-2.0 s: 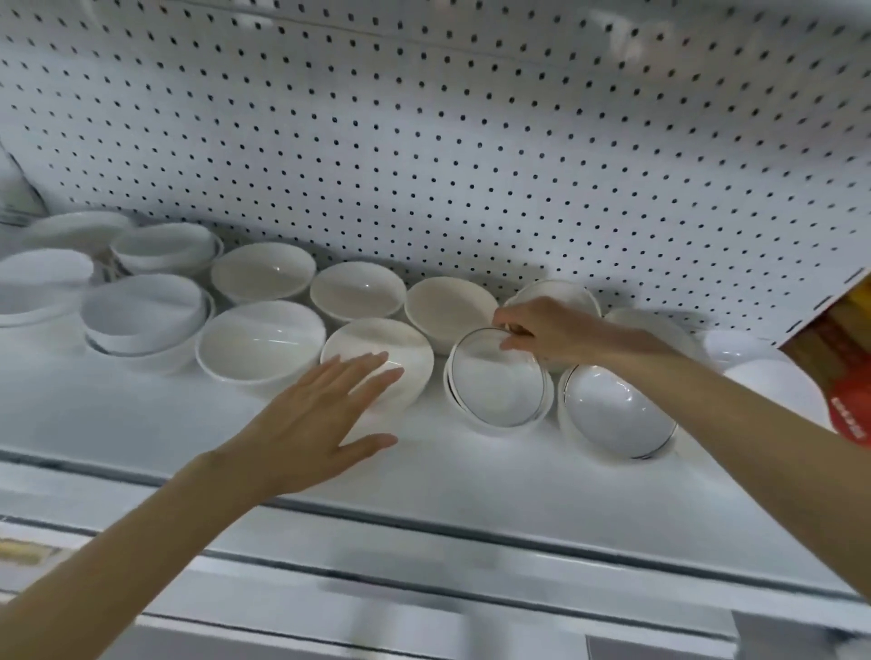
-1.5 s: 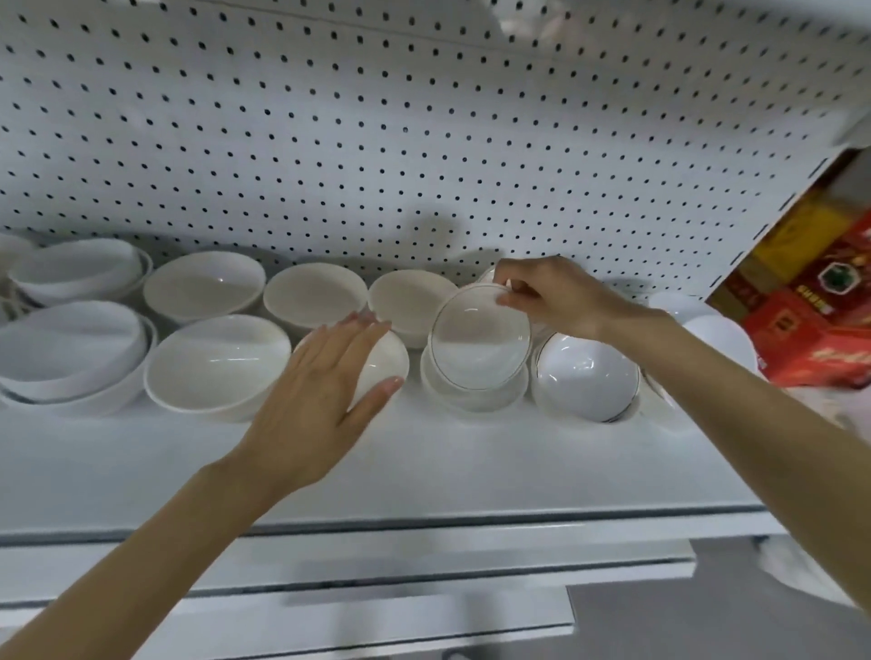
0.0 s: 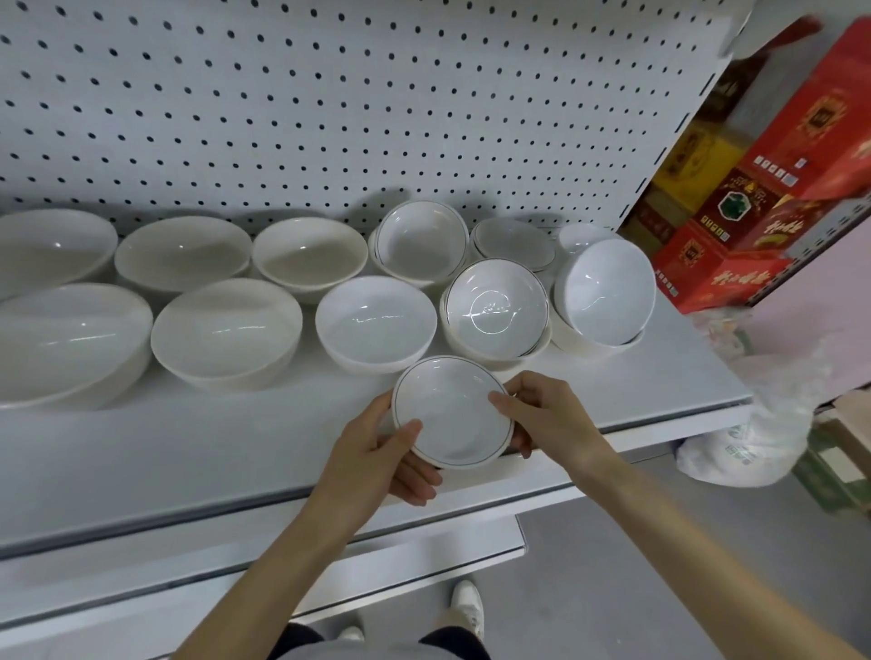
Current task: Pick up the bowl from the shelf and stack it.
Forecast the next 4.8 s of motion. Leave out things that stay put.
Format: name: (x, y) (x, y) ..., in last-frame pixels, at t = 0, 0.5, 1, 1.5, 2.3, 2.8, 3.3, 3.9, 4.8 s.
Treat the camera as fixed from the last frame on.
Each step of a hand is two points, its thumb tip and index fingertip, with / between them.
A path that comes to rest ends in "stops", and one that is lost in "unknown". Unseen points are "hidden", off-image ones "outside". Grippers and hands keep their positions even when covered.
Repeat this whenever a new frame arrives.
small white dish with dark rim: (452, 412) (452, 411) (460, 413) (461, 414) (459, 461) (456, 463) (454, 465) (459, 469) (470, 470)
small white dish with dark rim: (497, 310) (497, 310) (495, 309) (500, 287) (459, 398) (457, 400) (454, 402) stops
left hand: (420, 420)/(430, 393) (427, 413)/(423, 389) (451, 418)/(427, 390) (432, 417)/(423, 403) (415, 421)/(429, 408) (422, 420)/(430, 404) (422, 423)/(426, 409) (429, 406)/(433, 420) (415, 388)/(427, 418)
right hand: (490, 394)/(498, 409) (499, 284)/(496, 241) (494, 272)/(482, 272) (536, 270)/(534, 279) (501, 382)/(481, 351) (497, 381)/(484, 335) (495, 382)/(486, 333) (507, 325)/(491, 289) (440, 230)/(440, 207)

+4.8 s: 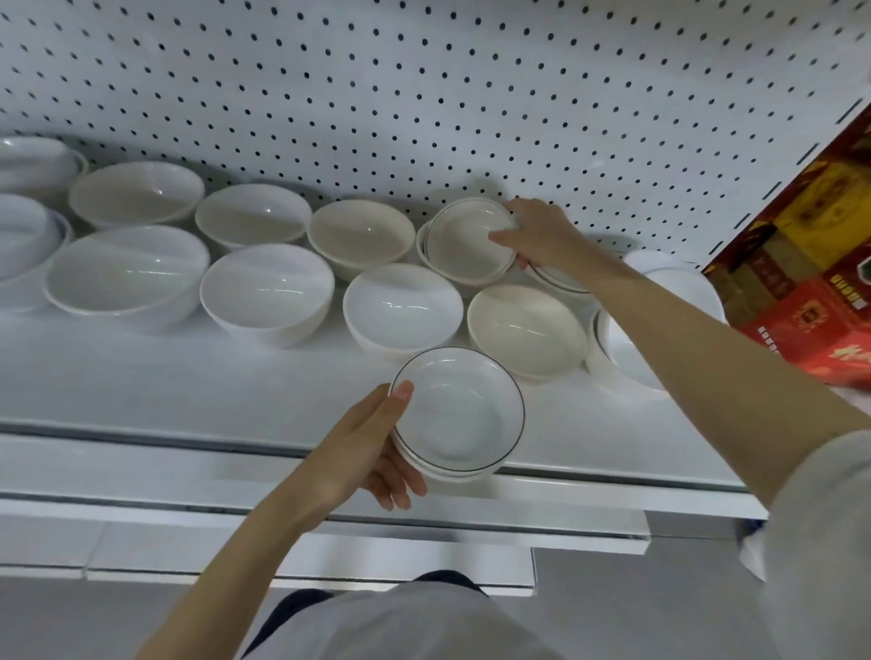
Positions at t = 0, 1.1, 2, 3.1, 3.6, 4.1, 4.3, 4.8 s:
small white dish with dark rim: (453, 475) (453, 418) (431, 466) (432, 470) (458, 472) stops
small white dish with dark rim: (457, 410) (455, 413) (434, 457) (435, 462) (459, 464) stops
small white dish with dark rim: (471, 240) (496, 330) (458, 392) stops
small white dish with dark rim: (558, 279) (558, 279) (558, 279) (558, 279) (558, 279) (586, 262) stops
left hand: (414, 377)/(426, 413) (397, 372)/(431, 453) (413, 396)/(426, 378) (447, 380)/(431, 404) (469, 391)/(432, 411) (451, 376)/(430, 425) (462, 366)/(432, 422) (449, 372)/(434, 413)
right hand: (492, 232)/(498, 210) (545, 333)/(525, 321) (511, 384)/(497, 342) (553, 287)/(553, 255) (560, 259)/(559, 227) (560, 255)/(556, 234) (556, 255)/(557, 233) (560, 241)/(562, 230)

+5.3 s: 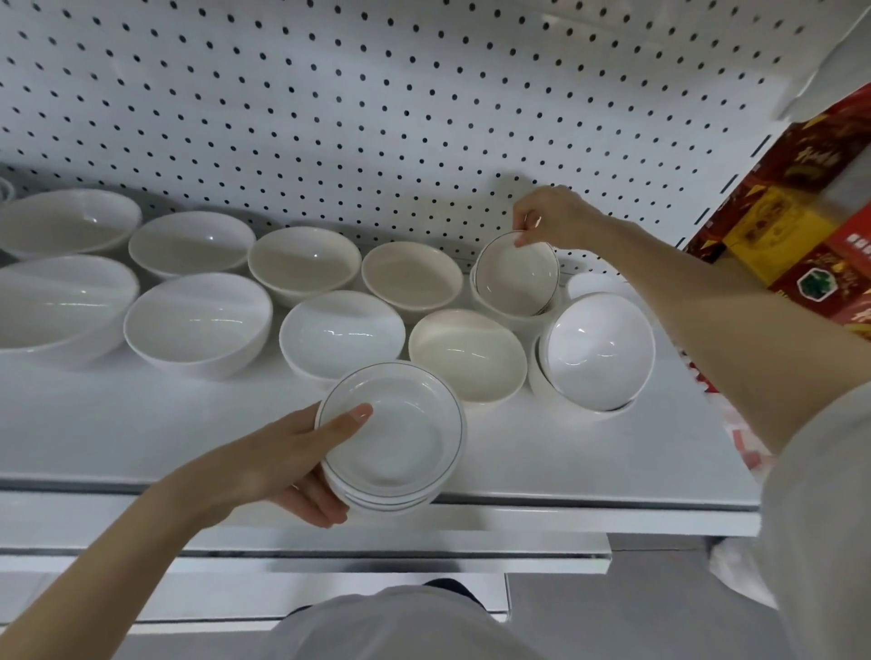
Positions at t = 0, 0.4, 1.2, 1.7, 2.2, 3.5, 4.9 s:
small white dish with dark rim: (385, 508) (377, 510) (356, 505) (354, 509) (365, 510) (372, 510) outside
small white dish with dark rim: (388, 499) (380, 501) (363, 495) (358, 499) (368, 502) (372, 500) outside
small white dish with dark rim: (392, 429) (391, 428) (380, 452) (363, 489) (371, 492) (373, 488) outside
small white dish with dark rim: (516, 275) (523, 233) (411, 365) (374, 414) (375, 418) (364, 419) (662, 625)
left hand: (376, 427)/(376, 435) (385, 405)/(380, 426) (319, 390)/(365, 438) (337, 419)/(366, 390) (354, 448)/(360, 394) (324, 426)/(334, 369) (568, 596)/(551, 495)
right hand: (517, 243)/(522, 235) (546, 201)/(552, 190) (476, 320)/(480, 327) (442, 364)/(451, 371) (441, 374)/(452, 384) (458, 390)/(442, 365) outside/(666, 579)

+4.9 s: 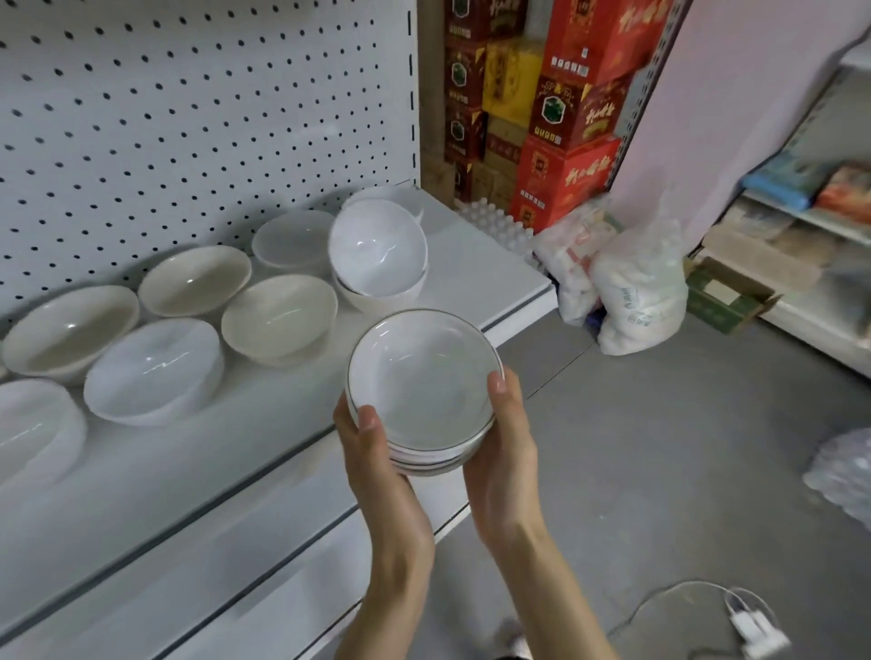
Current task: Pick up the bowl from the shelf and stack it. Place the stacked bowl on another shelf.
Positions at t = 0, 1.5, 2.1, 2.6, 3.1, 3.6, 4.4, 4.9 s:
small white dish with dark rim: (427, 471) outside outside outside outside outside outside outside
small white dish with dark rim: (426, 464) outside outside outside outside outside outside outside
small white dish with dark rim: (426, 457) outside outside outside outside outside outside outside
small white dish with dark rim: (425, 380) outside outside outside outside outside outside outside
left hand: (377, 407)/(371, 363) outside outside outside outside outside outside outside
right hand: (486, 380)/(460, 360) outside outside outside outside outside outside outside

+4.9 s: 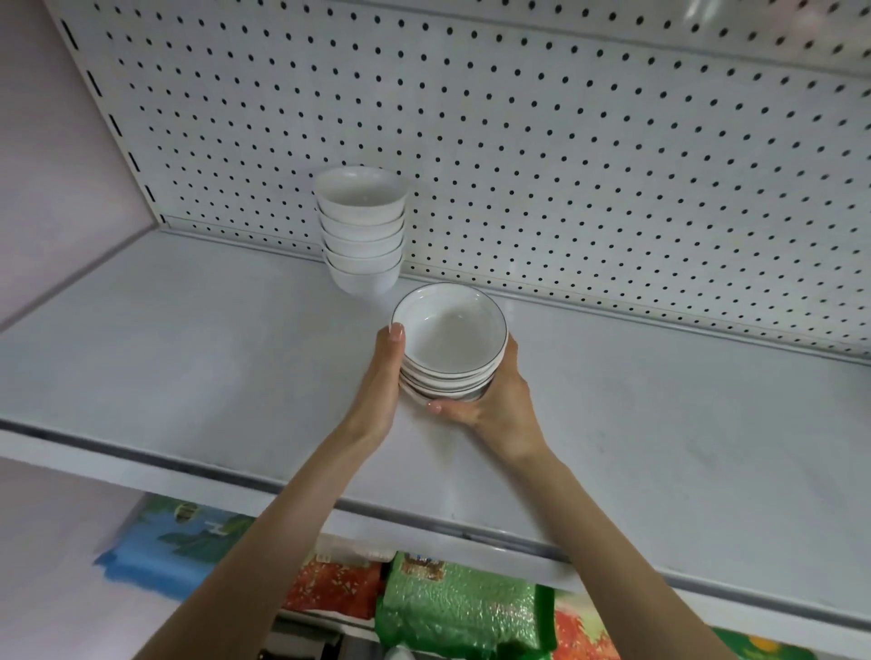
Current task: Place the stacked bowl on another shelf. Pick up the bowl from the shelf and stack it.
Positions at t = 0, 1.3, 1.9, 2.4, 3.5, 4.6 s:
small white dish with dark rim: (438, 400) (444, 308) hidden hidden hidden hidden
small white dish with dark rim: (444, 391) (448, 296) hidden hidden hidden hidden
small white dish with dark rim: (446, 381) (451, 285) hidden hidden hidden hidden
small white dish with dark rim: (449, 331) (453, 249) hidden hidden hidden hidden
left hand: (405, 317)/(422, 319) (306, 422)/(289, 363) unknown
right hand: (421, 408)/(478, 324) (440, 319)/(508, 257) unknown

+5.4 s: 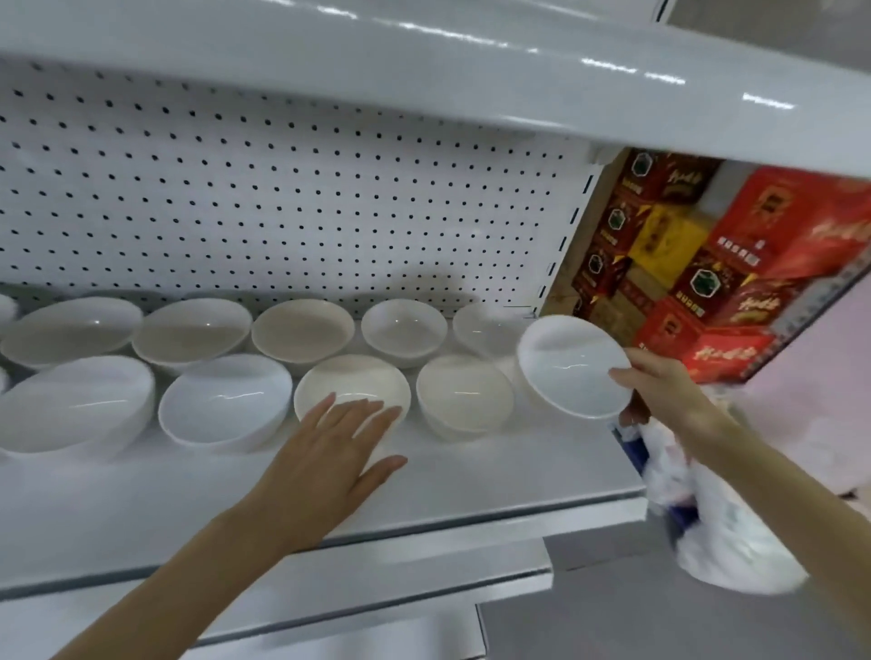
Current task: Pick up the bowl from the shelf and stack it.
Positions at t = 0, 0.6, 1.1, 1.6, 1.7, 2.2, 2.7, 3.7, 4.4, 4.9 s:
glossy bluish-white bowl: (574, 366) (580, 417) (566, 413) (575, 413) stops
white bowl with green specks: (490, 329) (490, 329) (490, 329) (490, 329) (491, 333) (515, 322) (585, 358) (576, 400) stops
left hand: (398, 456)/(387, 418) (452, 457)/(438, 417) (497, 436)/(467, 405) (535, 438)/(499, 408) (541, 443)/(504, 408) (588, 439)/(548, 395) (570, 442)/(550, 424) (593, 440)/(548, 401) (496, 442)/(457, 409) (494, 453)/(458, 408)
right hand: (615, 375)/(598, 367) (623, 434)/(605, 430) (593, 398)/(594, 415) (528, 329)/(522, 330) (521, 328)/(516, 337) (546, 327)/(535, 322) (614, 360)/(595, 342) (595, 384)/(564, 361) (467, 323)/(458, 315) (421, 331)/(418, 335)

